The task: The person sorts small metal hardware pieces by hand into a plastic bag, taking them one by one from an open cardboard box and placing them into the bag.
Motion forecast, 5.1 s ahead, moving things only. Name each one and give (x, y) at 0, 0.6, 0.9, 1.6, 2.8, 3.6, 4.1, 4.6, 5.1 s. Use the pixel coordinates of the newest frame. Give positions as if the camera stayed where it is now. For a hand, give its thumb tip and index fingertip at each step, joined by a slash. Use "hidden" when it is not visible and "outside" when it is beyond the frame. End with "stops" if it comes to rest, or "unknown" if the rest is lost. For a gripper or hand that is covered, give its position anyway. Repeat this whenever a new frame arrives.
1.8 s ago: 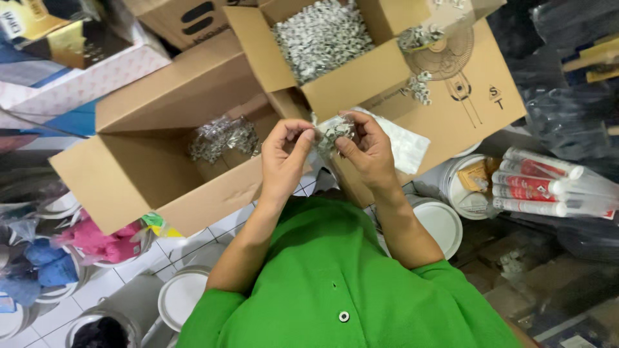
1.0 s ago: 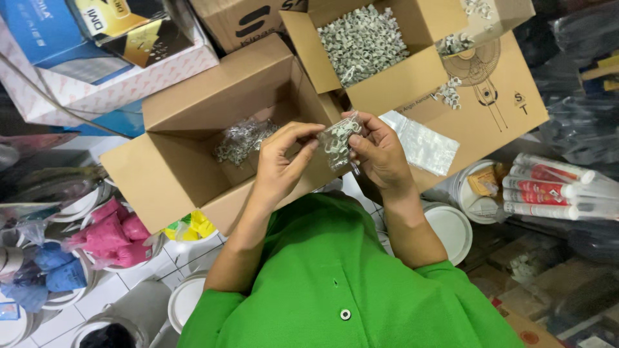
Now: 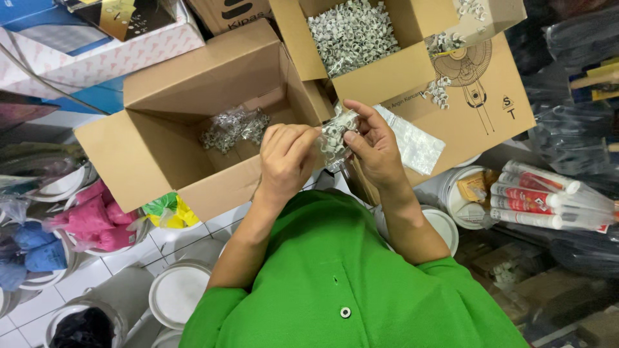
clear plastic bag filled with clips: (338, 136) (311, 118) (278, 112) (241, 122) (263, 136) stops
small clear plastic bag: hidden hidden hidden hidden hidden hidden hidden (463, 147) (483, 148)
left hand: (310, 146)/(316, 130) (304, 125)/(300, 108) (265, 122)/(252, 96) (218, 136)/(203, 116) (216, 147)/(200, 125) (241, 161)/(226, 130) (417, 176)/(423, 147) (456, 152)/(453, 122) (463, 153)/(458, 119)
right hand: (347, 136)/(346, 103) (322, 122)/(325, 93) (287, 115)/(287, 98) (254, 113)/(241, 105) (281, 129)/(282, 131) (327, 152)/(314, 138) (466, 130)/(469, 120) (488, 143)/(492, 131) (508, 134)/(512, 130)

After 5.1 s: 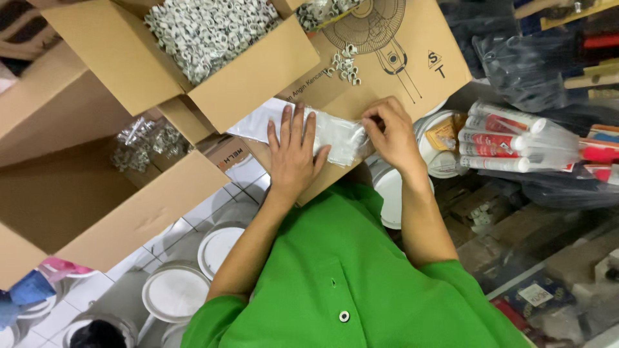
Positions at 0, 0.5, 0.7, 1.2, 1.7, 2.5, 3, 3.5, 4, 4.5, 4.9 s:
small clear plastic bag: (343, 140) (392, 89) (394, 71) (384, 91) (375, 70) (378, 92) (373, 84) (374, 69) (396, 88) (388, 95) (359, 85)
left hand: (328, 148)/(310, 114) (355, 150)/(326, 109) (351, 136)/(334, 102) (364, 74)/(368, 73) (357, 94)/(358, 96) (371, 86)/(364, 66) (370, 74)/(366, 70) (387, 88)/(384, 82) (393, 109)/(379, 32) (384, 98)/(383, 62) (362, 96)/(345, 66)
right hand: (365, 121)/(367, 116) (420, 61)/(423, 56) (425, 57)/(430, 46) (409, 74)/(413, 63) (407, 65)/(420, 37) (376, 100)/(393, 77) (377, 111)/(376, 78) (384, 102)/(378, 55) (387, 118)/(378, 83) (387, 125)/(381, 87) (384, 104)/(380, 61)

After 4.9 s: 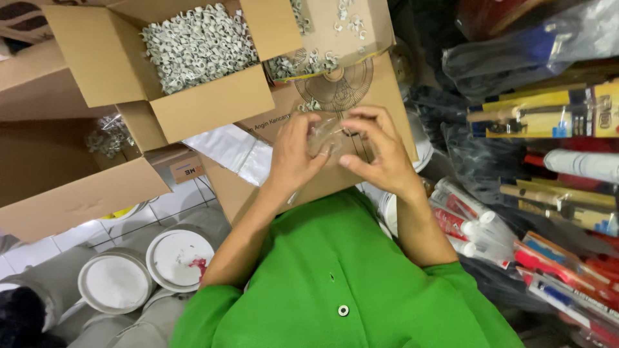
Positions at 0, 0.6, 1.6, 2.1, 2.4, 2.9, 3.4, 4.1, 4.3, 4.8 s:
small clear plastic bag: (326, 138) (305, 120) (297, 132) (296, 131) (297, 132) (295, 133) stops
shallow cardboard tray of clips: (332, 34) (304, 7) (304, 46) (314, 51) stops
handful of white cable clips: hidden hidden hidden hidden hidden (284, 78) (286, 83) (315, 76) (324, 98) (324, 137)
left hand: (329, 147)/(318, 119) (317, 130)/(295, 110) (304, 137)/(283, 114) (304, 136)/(277, 107) (306, 134)/(281, 109) (304, 138)/(283, 111) (306, 139)/(283, 110) (302, 140)/(281, 111) stops
right hand: (342, 161)/(344, 125) (321, 93)/(318, 65) (336, 113)/(325, 107) (294, 95)/(285, 45) (288, 112)/(267, 65) (294, 110)/(276, 87) (296, 112)/(284, 92) (306, 88)/(304, 81) (315, 110)/(311, 105) (317, 146)/(313, 134)

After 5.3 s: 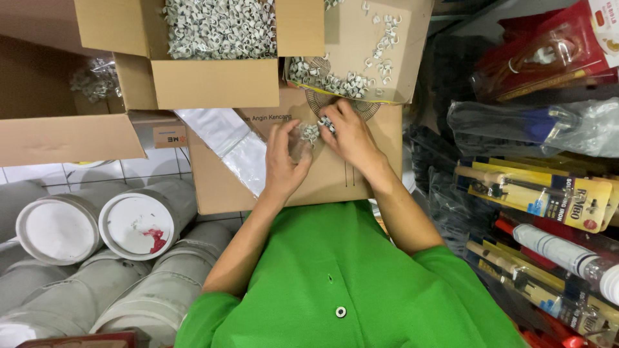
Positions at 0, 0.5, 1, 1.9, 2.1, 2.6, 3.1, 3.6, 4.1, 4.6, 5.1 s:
small clear plastic bag: (302, 142) (302, 143) (307, 150) (318, 161) (311, 160) (305, 147) stops
shallow cardboard tray of clips: (356, 46) (377, 67) stops
handful of white cable clips: (326, 125) (330, 127) (357, 123) stops
left hand: (307, 145)/(297, 121) (315, 145)/(297, 124) (318, 154)/(310, 128) (322, 164)/(334, 137) (318, 163)/(324, 136) (311, 153)/(305, 128) stops
right hand: (321, 127)/(322, 114) (329, 143)/(329, 117) (328, 171)/(322, 148) (318, 182)/(319, 166) (320, 179)/(315, 151) (355, 148)/(356, 126) (352, 143)/(356, 130) (357, 145)/(360, 133) (336, 148)/(338, 139) (318, 155)/(310, 143) (354, 136)/(354, 118)

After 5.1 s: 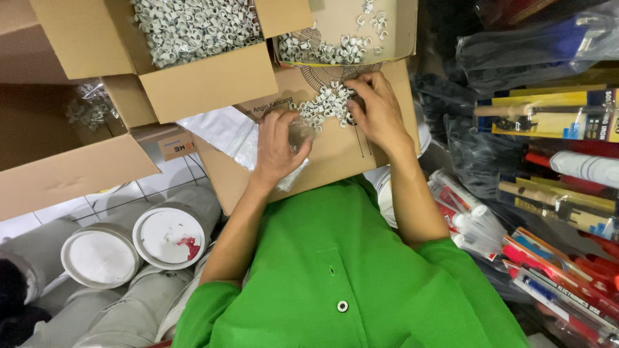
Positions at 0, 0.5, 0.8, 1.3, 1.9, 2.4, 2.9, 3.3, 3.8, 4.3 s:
right hand: (353, 104)/(350, 85) (352, 103)/(356, 95) (322, 127)/(324, 118) (356, 109)/(351, 97) (337, 128)/(348, 104) (354, 122)/(352, 105) (338, 122)/(338, 113) (319, 127)/(314, 119) (317, 130)/(310, 120) (336, 109)/(333, 103)

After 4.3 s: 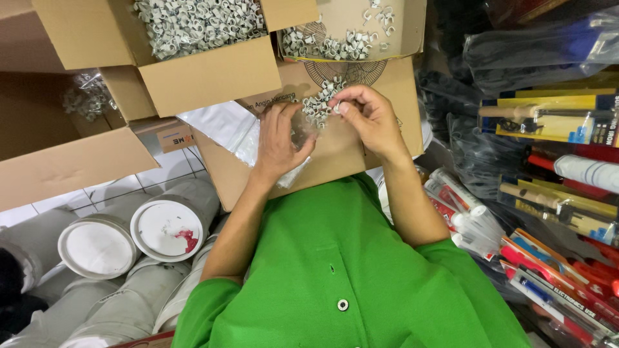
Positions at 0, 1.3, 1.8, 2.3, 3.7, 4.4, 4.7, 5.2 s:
right hand: (340, 107)/(336, 100) (351, 112)/(353, 101) (353, 111)/(353, 103) (329, 125)/(329, 115) (345, 104)/(347, 81) (349, 99)/(352, 81) (353, 96)/(356, 84) (348, 105)/(354, 93)

